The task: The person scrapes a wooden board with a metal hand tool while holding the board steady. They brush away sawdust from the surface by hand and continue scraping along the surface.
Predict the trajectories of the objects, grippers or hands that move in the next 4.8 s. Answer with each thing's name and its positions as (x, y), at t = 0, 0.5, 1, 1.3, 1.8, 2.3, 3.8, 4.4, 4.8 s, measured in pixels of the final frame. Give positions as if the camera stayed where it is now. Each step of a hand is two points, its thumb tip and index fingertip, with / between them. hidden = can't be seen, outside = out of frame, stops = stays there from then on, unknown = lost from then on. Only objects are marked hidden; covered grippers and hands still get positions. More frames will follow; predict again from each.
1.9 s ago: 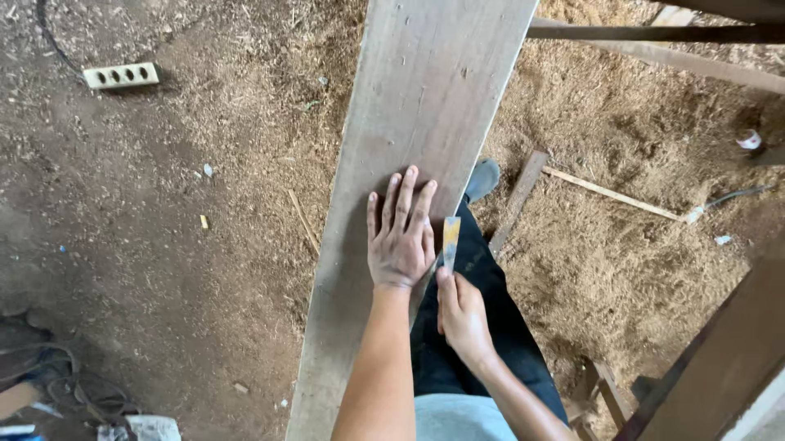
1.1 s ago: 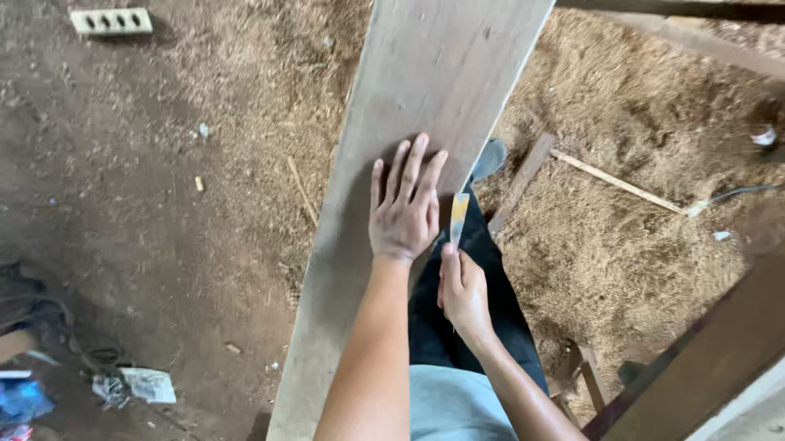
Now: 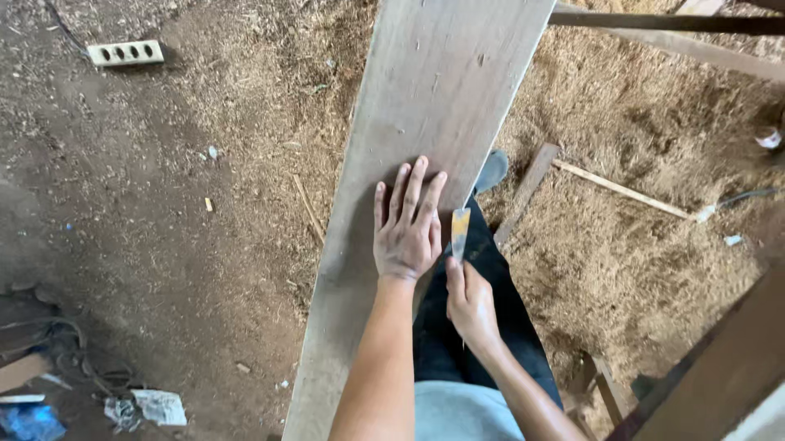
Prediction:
rusty metal scraper: (459, 245) (462, 243) (466, 251) (461, 252) (478, 196) (460, 253) (539, 234) (558, 227) (545, 238)
left hand: (435, 217)/(444, 180) (436, 220)/(444, 183) (438, 217)/(448, 180) (437, 218)/(447, 180) (437, 222)/(445, 185) (437, 217)/(446, 181) (464, 234)/(443, 189) (478, 210)/(464, 163) (466, 189)/(423, 140)
right hand: (455, 278)/(451, 301) (456, 276)/(453, 303) (456, 271)/(452, 297) (459, 267)/(455, 294) (469, 229)/(463, 257) (453, 269)/(450, 290) (525, 258)/(513, 266) (543, 253)/(534, 263) (533, 262)/(522, 271)

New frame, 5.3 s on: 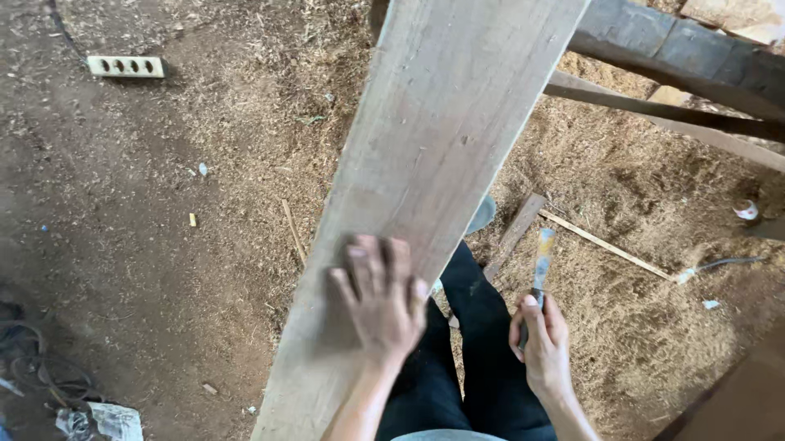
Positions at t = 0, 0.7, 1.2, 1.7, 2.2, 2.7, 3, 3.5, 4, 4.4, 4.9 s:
rusty metal scraper: (541, 271) (510, 280) (525, 278) (529, 288) (512, 294) (425, 332) (434, 332) (422, 336) (422, 326) (422, 344) (429, 315)
left hand: (426, 278)/(398, 236) (421, 293)/(416, 253) (467, 314)/(462, 269) (498, 364)/(512, 328) (481, 358)/(503, 330) (396, 295)/(397, 270) (396, 294)/(399, 272) (391, 292)/(400, 269) (394, 287)/(403, 262) (393, 284)/(403, 257) (401, 277)/(405, 244)
right hand: (531, 299)/(517, 306) (507, 300)/(489, 310) (522, 303)/(505, 312) (529, 322)/(514, 319) (510, 336)/(494, 330) (421, 343)/(417, 347) (428, 338)/(420, 354) (417, 363)/(411, 372) (416, 359)/(413, 372) (416, 369)/(415, 382) (428, 347)/(423, 366)

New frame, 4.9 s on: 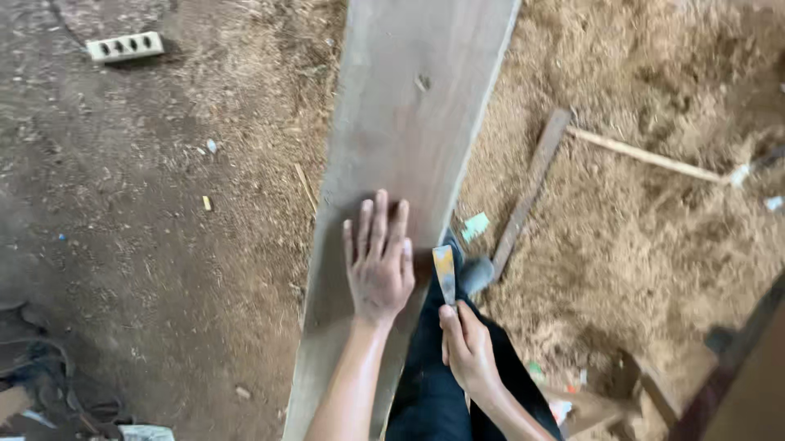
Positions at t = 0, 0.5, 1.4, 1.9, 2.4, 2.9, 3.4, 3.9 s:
rusty metal scraper: (446, 284) (456, 281) (445, 297) (455, 270) (447, 288) (459, 218) (452, 244) (451, 238)
left hand: (406, 253)/(406, 216) (419, 255)/(415, 212) (410, 254)/(409, 216) (410, 254)/(411, 215) (411, 251)/(411, 213) (406, 256)/(402, 218) (418, 230)/(413, 187) (419, 234)/(421, 191)
right hand: (448, 317)/(446, 336) (451, 310)/(446, 326) (442, 319)/(436, 329) (450, 302)/(442, 321) (444, 294)/(435, 313) (454, 256)/(447, 283) (451, 266)/(444, 293) (450, 261)/(442, 284)

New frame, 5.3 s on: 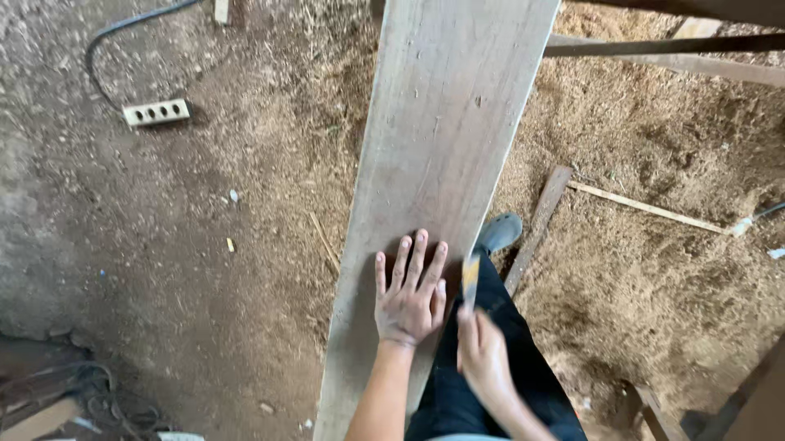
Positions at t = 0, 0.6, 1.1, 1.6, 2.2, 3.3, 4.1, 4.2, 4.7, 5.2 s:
rusty metal scraper: (469, 292) (467, 283) (469, 288) (463, 297) (469, 281) (465, 288) (470, 259) (471, 248) (460, 285) (470, 263)
left hand: (438, 276)/(441, 240) (439, 271)/(442, 235) (438, 272)/(441, 235) (438, 267)/(442, 231) (436, 268)/(440, 233) (434, 260)/(437, 224) (433, 264)/(434, 228) (432, 265)/(434, 229) (431, 262)/(435, 223) (435, 265)/(439, 229)
right hand: (464, 295)/(456, 312) (465, 291)/(458, 311) (472, 308)/(461, 329) (461, 297)/(457, 323) (467, 291)/(464, 320) (470, 295)/(471, 326) (475, 278)/(483, 308) (474, 282)/(480, 311) (464, 294)/(466, 322) (465, 303)/(464, 311)

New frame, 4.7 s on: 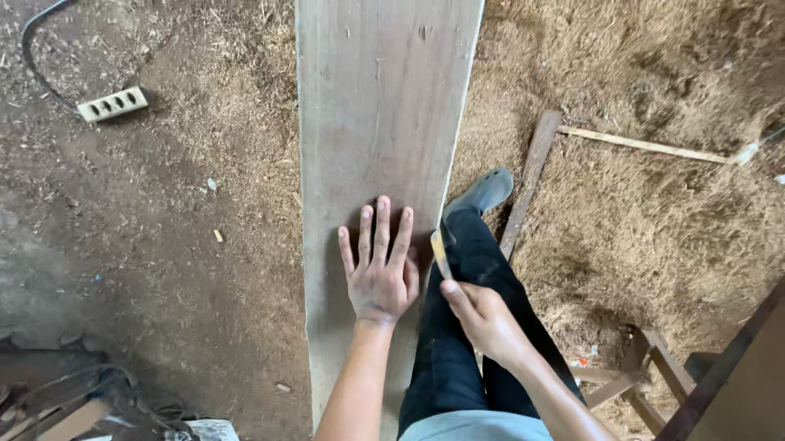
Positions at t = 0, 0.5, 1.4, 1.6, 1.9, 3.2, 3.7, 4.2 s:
rusty metal scraper: (443, 265) (452, 240) (460, 216) (447, 253) (456, 196) (468, 163) (445, 261) (442, 263)
right hand: (448, 274)/(452, 303) (449, 283)/(451, 291) (448, 242)/(450, 259) (439, 245)/(448, 249) (448, 217)/(446, 237) (463, 192)/(463, 226) (446, 294)/(445, 314) (440, 270)/(440, 285)

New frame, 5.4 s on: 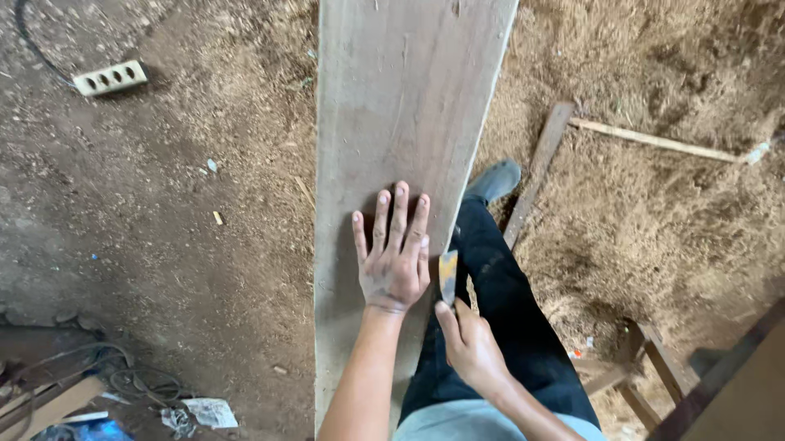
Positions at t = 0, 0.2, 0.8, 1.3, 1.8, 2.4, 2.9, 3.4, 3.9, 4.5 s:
rusty metal scraper: (448, 288) (452, 288) (462, 258) (455, 273) (453, 287) (452, 298) (466, 231) (456, 281) (464, 237) (463, 238)
right hand: (443, 310)/(442, 320) (444, 316)/(442, 328) (456, 296)/(454, 316) (455, 297)/(452, 317) (445, 309)/(443, 326) (447, 301)/(442, 312) (455, 265)/(452, 292) (462, 294)/(455, 321) (471, 265)/(475, 294) (466, 259)/(469, 270)

